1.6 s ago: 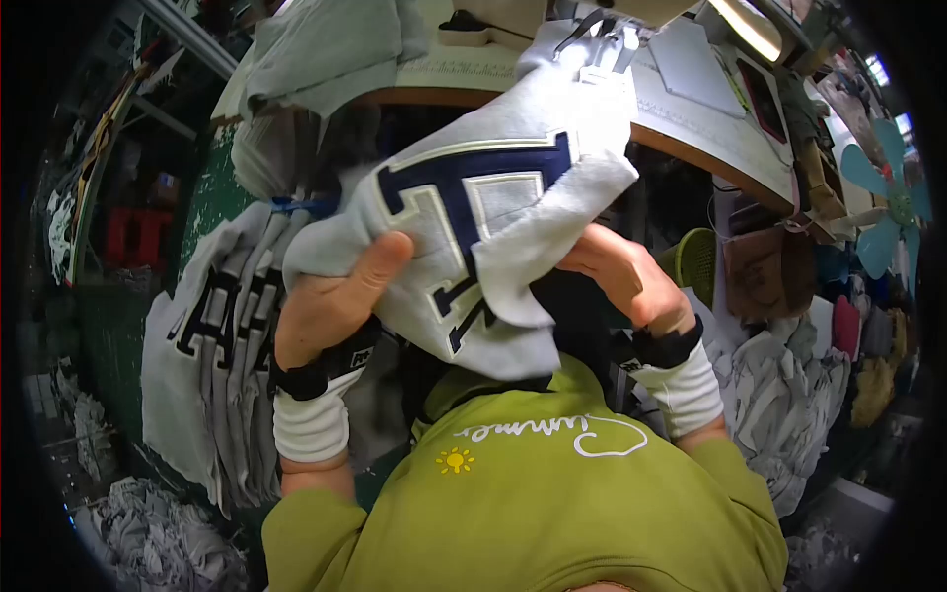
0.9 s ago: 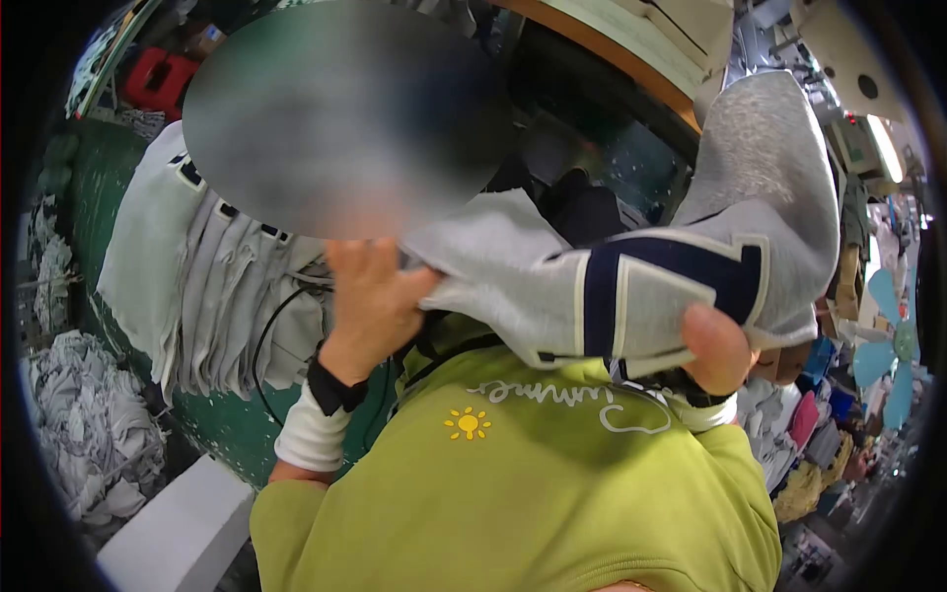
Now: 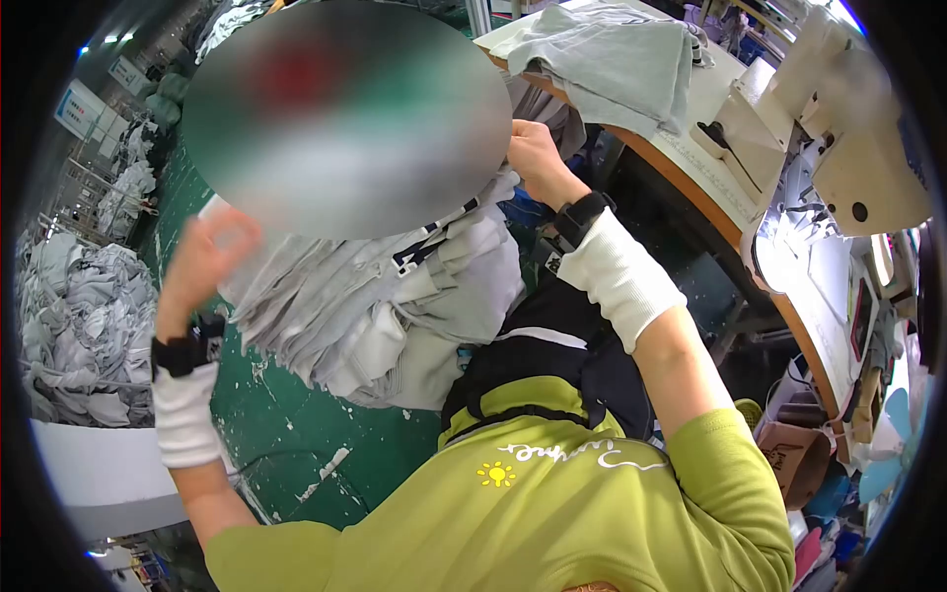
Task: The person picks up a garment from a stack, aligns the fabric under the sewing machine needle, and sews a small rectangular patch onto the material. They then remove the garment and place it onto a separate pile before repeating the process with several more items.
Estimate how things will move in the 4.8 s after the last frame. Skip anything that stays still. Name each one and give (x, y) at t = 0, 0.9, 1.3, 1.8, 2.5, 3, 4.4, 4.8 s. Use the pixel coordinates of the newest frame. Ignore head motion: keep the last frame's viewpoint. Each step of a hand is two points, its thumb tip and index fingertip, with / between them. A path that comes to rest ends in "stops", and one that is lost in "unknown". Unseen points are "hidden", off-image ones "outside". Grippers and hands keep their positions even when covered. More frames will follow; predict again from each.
grey garment panel with navy letters: (370, 200) (423, 220) (373, 194) (390, 191) (430, 172) stops
grey garment panel with navy letters: (607, 59) (607, 59) (607, 59) (607, 59) (651, 56) (628, 110) outside (592, 142)
left hand: (250, 239)/(257, 220) (287, 156)/(271, 134) (323, 203)/(299, 190) (339, 188)/(323, 179) (630, 25)/(620, 29) (645, 199)/(655, 185) outside (592, 54)/(632, 75)
right hand: (490, 139)/(481, 136) (535, 261)/(520, 210) (370, 247)/(358, 186) (399, 244)/(407, 209) (654, 335)/(648, 325) (642, 176)/(635, 165) (666, 200)/(654, 198) (666, 228)/(629, 222)

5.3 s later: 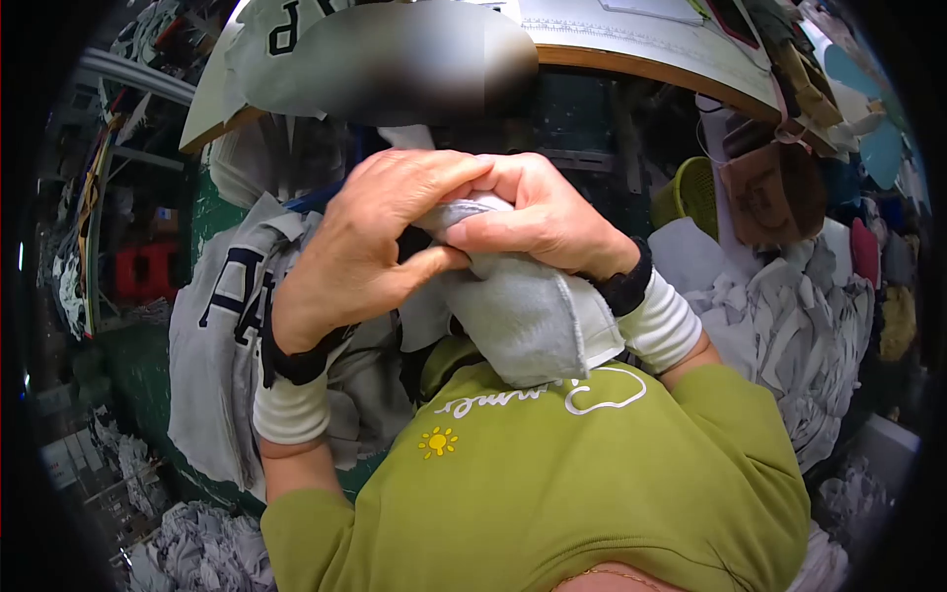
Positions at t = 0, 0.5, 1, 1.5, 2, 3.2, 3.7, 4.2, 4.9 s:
grey garment panel with navy letters: (496, 281) (422, 250) (461, 220) (478, 160) (473, 81) (499, 54) (501, 48) (509, 57) (534, 86)
plain white fabric sheet: (595, 326) (578, 258) (591, 287) (591, 287) (591, 287) (591, 287) (591, 287) (591, 287) (570, 242)
left hand: (448, 243)/(480, 170) (353, 185)/(360, 179) (372, 176)/(403, 157) (424, 37)/(408, 52) (398, 12)/outside (491, 87)/(468, 35) (488, 89)/(467, 34) (470, 87)/(457, 38) (455, 76)/(451, 45)
right hand: (452, 234)/(435, 216) (589, 218)/(594, 204) (507, 183)/(507, 160) (517, 51)/(525, 59) outside outside outside outside (594, 281)/(592, 253)

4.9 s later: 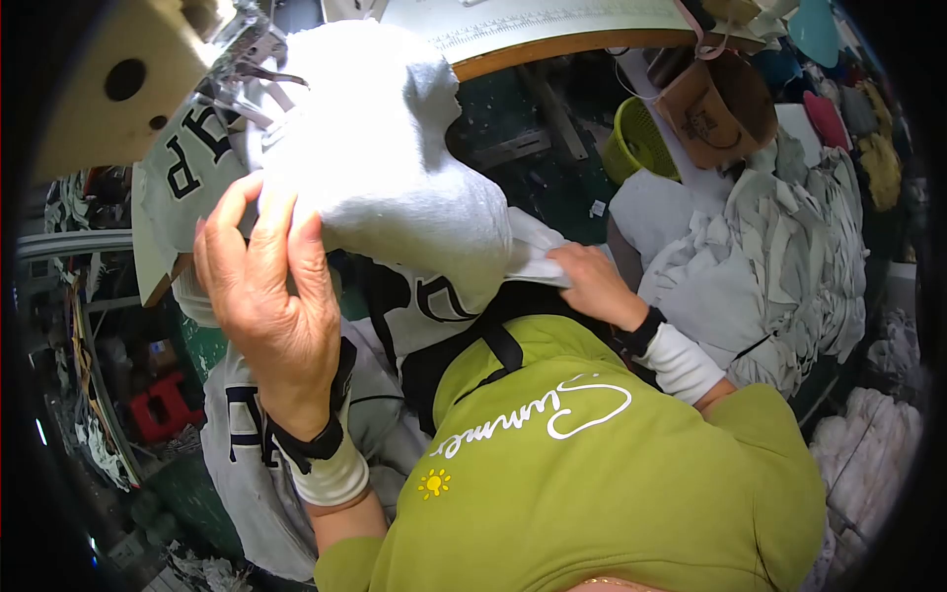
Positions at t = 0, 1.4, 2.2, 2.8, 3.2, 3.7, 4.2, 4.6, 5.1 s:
grey garment panel with navy letters: (392, 178) (392, 344) (368, 332) (357, 237) (329, 187) (328, 174) (335, 171) stops
plain white fabric sheet: (530, 249) (668, 324) (668, 324) (668, 324) (668, 324) hidden hidden hidden hidden
left hand: (311, 212)/(292, 180) (326, 339)/(350, 325) (282, 274)/(291, 278) (254, 130)/(251, 129) (349, 223)/(321, 197) (347, 213)/(309, 182) (353, 202)/(303, 159) (358, 208)/(306, 160) (367, 223)/(312, 170)
right hand: (565, 285)/(552, 259) (472, 328)/(440, 301) (351, 280)/(375, 252) (327, 86)/(311, 85) (321, 78)/(318, 77) (310, 60)/(290, 53) (307, 60)/(283, 55) (306, 62)/(278, 49) (310, 61)/(301, 61)

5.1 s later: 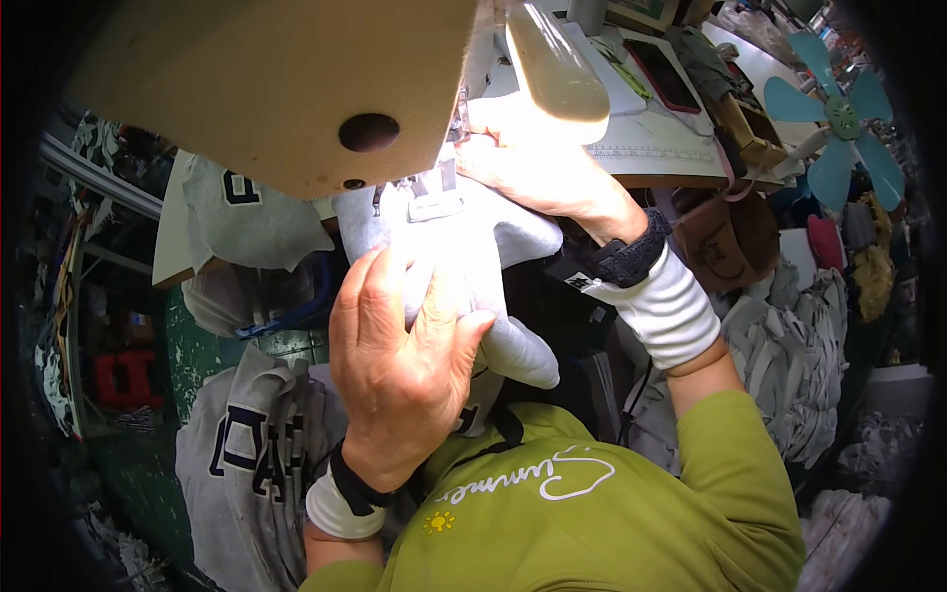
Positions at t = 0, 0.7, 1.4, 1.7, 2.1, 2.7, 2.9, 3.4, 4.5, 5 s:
grey garment panel with navy letters: (462, 266) (465, 262) (464, 259) (465, 264) (462, 264) (466, 264) (461, 256) (427, 303) (461, 416) (461, 414)
right hand: (460, 161)/(444, 151) (451, 163)/(447, 153) (455, 151)/(444, 142) (456, 157)/(436, 143) (453, 154)/(432, 138) (452, 158)/(434, 142) (518, 158)/(519, 116) (481, 400)/(483, 288) (517, 361)/(503, 350) (502, 389)/(490, 367)

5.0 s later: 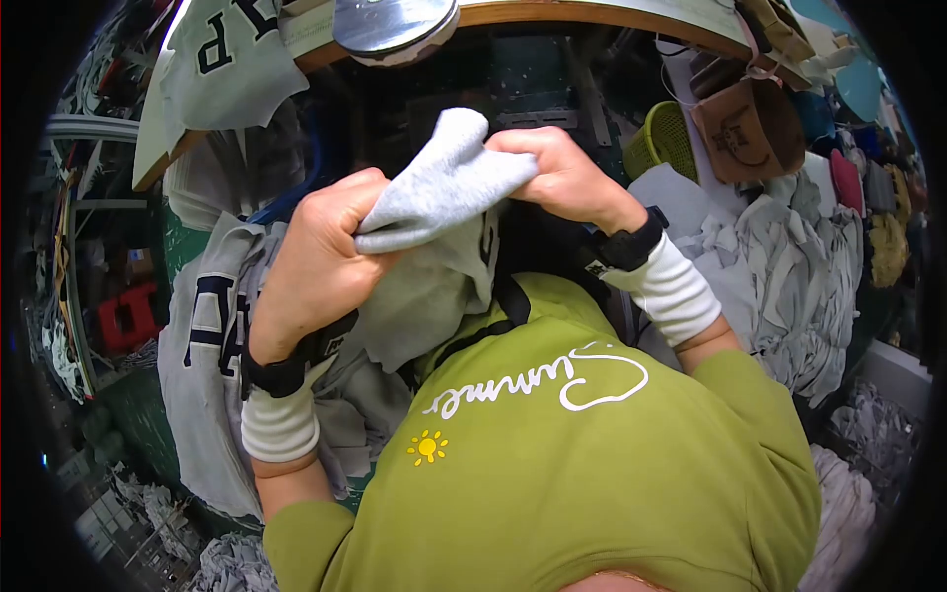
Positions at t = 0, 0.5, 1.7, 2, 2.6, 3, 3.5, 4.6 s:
grey garment panel with navy letters: (436, 229) (424, 116) (388, 94) (409, 62) (434, 6) (439, 55) (442, 36) (454, 6)
left hand: (411, 240)/(419, 206) (305, 14)/(373, 19) (387, 7)/outside (362, 26)/(362, 15) (413, 59)/(431, 13) (378, 57)/(377, 16) (424, 68)/(398, 0) (422, 70)/(403, 0)
right hand: (491, 203)/(477, 176) (517, 28)/outside outside/(440, 14) outside outside outside outside outside

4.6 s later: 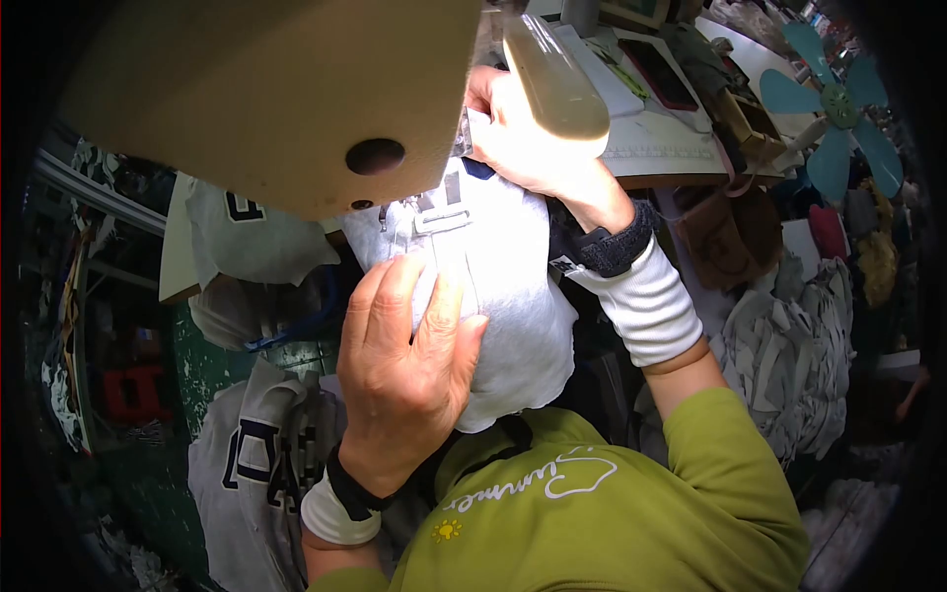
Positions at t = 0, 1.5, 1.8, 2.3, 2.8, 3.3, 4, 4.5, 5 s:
grey garment panel with navy letters: (488, 274) (437, 285) (485, 283) (480, 340) (416, 438) (428, 459) (451, 409) (446, 406) (483, 303)
left hand: (464, 327)/(449, 272) (405, 321)/(419, 268) (415, 316)/(427, 266) (400, 437)/(394, 410) (455, 471)/(438, 454) (449, 470)/(432, 444) (460, 426)/(446, 406) (334, 325)/(343, 342) (379, 145)/(385, 123)
right hand: (455, 120)/(453, 113) (495, 272)/(492, 268) (572, 263)/(558, 254) (600, 364)/(586, 350) (523, 422)/(507, 411) (499, 442)/(470, 445) (478, 444)/(463, 402) (492, 427)/(473, 415) (492, 316)/(483, 303)

